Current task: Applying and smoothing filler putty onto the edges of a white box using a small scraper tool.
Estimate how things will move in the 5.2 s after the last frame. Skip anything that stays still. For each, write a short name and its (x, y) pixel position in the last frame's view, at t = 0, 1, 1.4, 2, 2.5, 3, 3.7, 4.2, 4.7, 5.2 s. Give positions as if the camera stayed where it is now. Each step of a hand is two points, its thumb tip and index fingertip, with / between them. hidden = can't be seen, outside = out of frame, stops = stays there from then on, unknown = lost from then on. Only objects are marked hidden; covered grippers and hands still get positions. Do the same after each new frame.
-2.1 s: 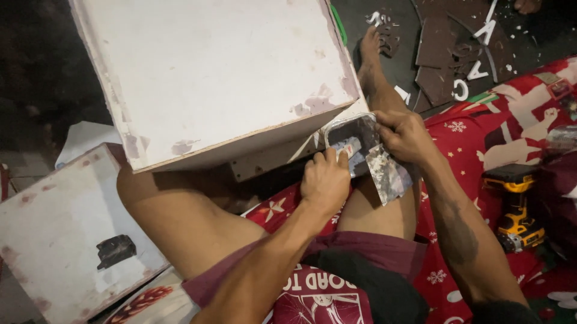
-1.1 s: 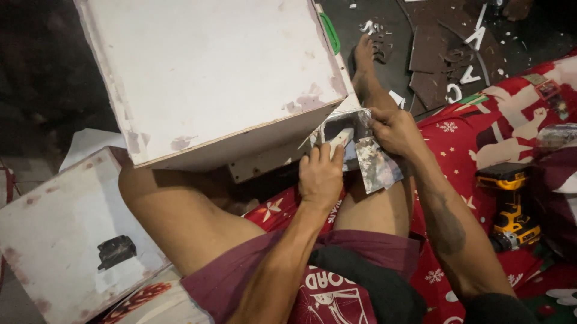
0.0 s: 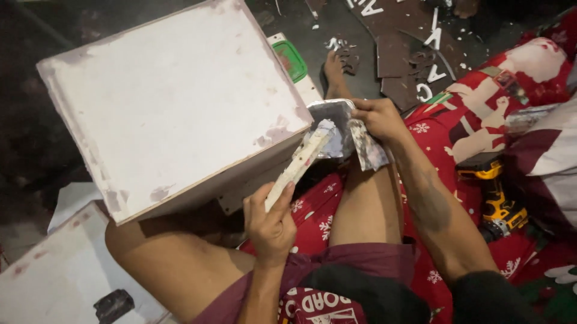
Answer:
flat wooden mixing stick: (298, 164) (305, 167) (315, 165) (309, 172) (306, 173) (322, 175) (324, 179) (320, 182) (327, 176) (316, 176)
white plastic putty tub: (331, 128) (311, 97) (316, 98) stops
large putty-stained metal plate: (367, 144) (327, 111) (363, 125) (380, 160) (394, 152) (379, 140) (372, 144) (381, 138) (373, 148) (378, 148)
left hand: (280, 198)/(293, 186) (289, 200)/(292, 192) (296, 204)/(291, 193) (282, 208)/(277, 186) (274, 201)/(277, 185) (280, 197)/(292, 184) (317, 206)/(316, 187) (307, 217)/(303, 183) (313, 206)/(308, 179) (303, 208)/(297, 180)
right hand: (344, 114)/(344, 103) (323, 78)/(325, 57) (366, 108)/(368, 105) (390, 151)/(398, 144) (408, 137)/(410, 131) (397, 131)/(393, 110) (384, 136)/(379, 125) (398, 132)/(396, 117) (388, 148)/(383, 135) (389, 146)/(377, 154)

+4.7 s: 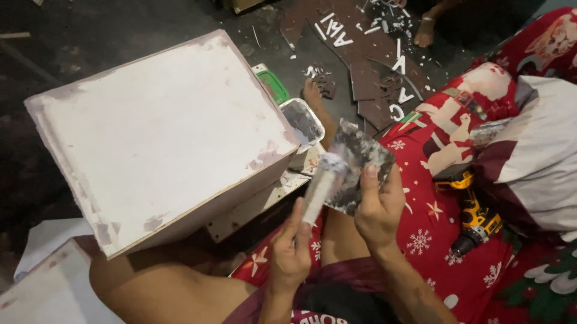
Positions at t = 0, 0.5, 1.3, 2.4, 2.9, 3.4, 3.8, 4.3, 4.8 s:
flat wooden mixing stick: (316, 197) (307, 198) (310, 217) (322, 215) (335, 224) (330, 225) (327, 221) (314, 225) (315, 216)
large putty-stained metal plate: (359, 168) (363, 168) (356, 192) (370, 193) (371, 201) (390, 197) (393, 189) (379, 194) (388, 183)
left hand: (306, 227)/(299, 201) (297, 230)/(288, 203) (294, 242)/(312, 215) (302, 253)/(298, 218) (318, 262)/(314, 226) (312, 268)/(306, 229) (312, 255)/(303, 230) (313, 265)/(296, 232) (309, 257)/(297, 220)
right hand: (372, 167)/(366, 156) (373, 165)/(362, 173) (376, 185)/(363, 165) (387, 180)/(371, 167) (385, 179)/(357, 166) (413, 180)/(399, 188) (417, 177)/(401, 166) (408, 187)/(389, 188) (414, 179)/(410, 155)

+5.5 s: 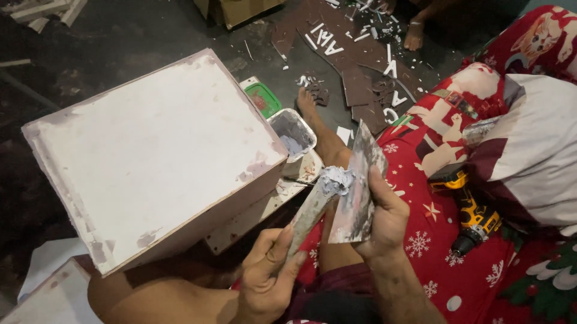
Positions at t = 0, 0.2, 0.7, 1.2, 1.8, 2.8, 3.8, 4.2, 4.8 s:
flat wooden mixing stick: (311, 214) (311, 214) (311, 232) (309, 238) (312, 235) (297, 227) (295, 227) (292, 220) (291, 211)
large putty-stained metal plate: (359, 186) (363, 183) (369, 200) (376, 191) (374, 190) (354, 181) (352, 186) (349, 185) (340, 234)
left hand: (301, 256)/(288, 229) (298, 256)/(295, 234) (268, 258)/(276, 242) (266, 262)/(281, 240) (280, 267)/(286, 235) (273, 257)/(279, 229) (269, 254)/(272, 230) (269, 249)/(272, 227) (276, 241)/(276, 219)
right hand: (373, 171)/(352, 159) (382, 168)/(361, 157) (374, 174)/(359, 183) (384, 179)/(389, 189) (382, 188)/(386, 193) (363, 182)/(359, 186) (354, 181)/(356, 184) (351, 179)/(347, 178) (351, 227)/(337, 217)

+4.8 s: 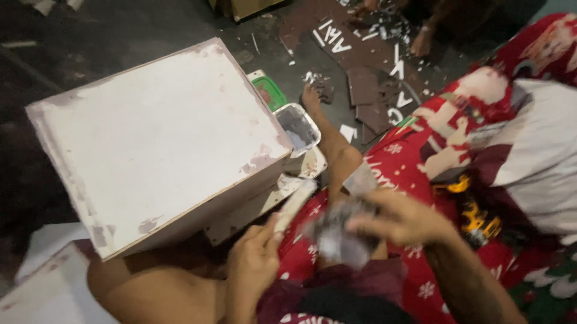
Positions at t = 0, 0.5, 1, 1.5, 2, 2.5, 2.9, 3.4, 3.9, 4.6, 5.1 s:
flat wooden mixing stick: (293, 207) (303, 165) (312, 161) stops
large putty-stained metal plate: (341, 232) (403, 175) (382, 177) (279, 194) (260, 202) (303, 183) (287, 196) (327, 205) (350, 199) (332, 231) (354, 212)
small gray metal scraper: (361, 181) (361, 181) (361, 181) (361, 181) (372, 184) (338, 246) (365, 255) (295, 261) (272, 242) (267, 240) (326, 260)
left hand: (276, 236)/(276, 215) (316, 185)/(297, 164) (343, 217)/(339, 189) (281, 220)/(293, 215) (258, 225)/(247, 209) (294, 218)/(237, 197) (287, 229)/(282, 211) (293, 273)/(242, 211) (248, 247)/(226, 221) (246, 244)/(236, 225) outside/(342, 287)
right hand: (353, 226)/(339, 215) (421, 163)/(405, 160) (410, 171)/(379, 158) (394, 173)/(391, 160) (382, 182)/(386, 178) (352, 254)/(355, 252) (384, 231)/(367, 231) (370, 221)/(365, 203) (376, 202)/(358, 183) (342, 233)/(330, 246) (361, 209)/(324, 207)

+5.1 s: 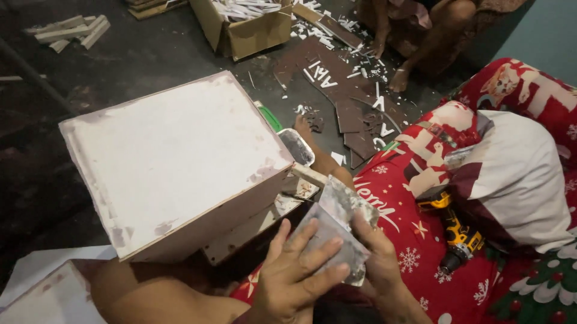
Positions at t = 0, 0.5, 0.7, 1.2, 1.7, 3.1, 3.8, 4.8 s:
large putty-stained metal plate: (349, 216) (360, 224) (372, 213) (353, 223) (342, 229) (361, 218) (349, 220) (356, 225)
small gray metal scraper: (330, 241) (316, 232) (292, 219) (308, 237) (300, 229) hidden (289, 230) (302, 230)
left hand: (324, 302)/(344, 271) (303, 261)/(329, 245) (278, 255)/(297, 227) (314, 263)/(332, 237) (298, 255)/(315, 228) (273, 248)/(280, 226) (278, 259)/(291, 230) (285, 261)/(310, 233)
right hand: (355, 212)/(322, 214) (367, 216)/(358, 209) (391, 208)/(383, 190) (358, 228)/(357, 221) (346, 237)/(351, 227) (374, 216)/(369, 210) (356, 221)/(345, 231) (371, 216)/(360, 224)

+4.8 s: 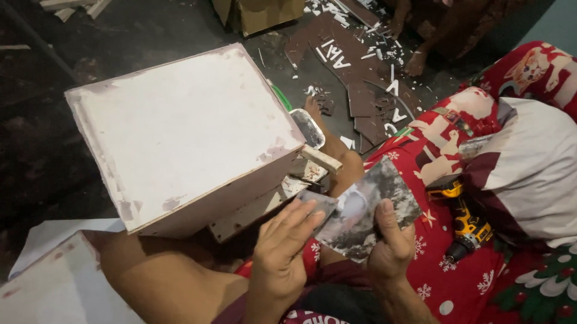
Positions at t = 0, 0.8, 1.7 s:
large putty-stained metal plate: (368, 210) (348, 218) (373, 217)
small gray metal scraper: (313, 212) (290, 232) (333, 216)
left hand: (294, 242)/(321, 215) (273, 230)/(266, 210) (317, 242)/(341, 216)
right hand: (385, 201)/(372, 209) (348, 224)/(340, 229) (391, 207)/(378, 211)

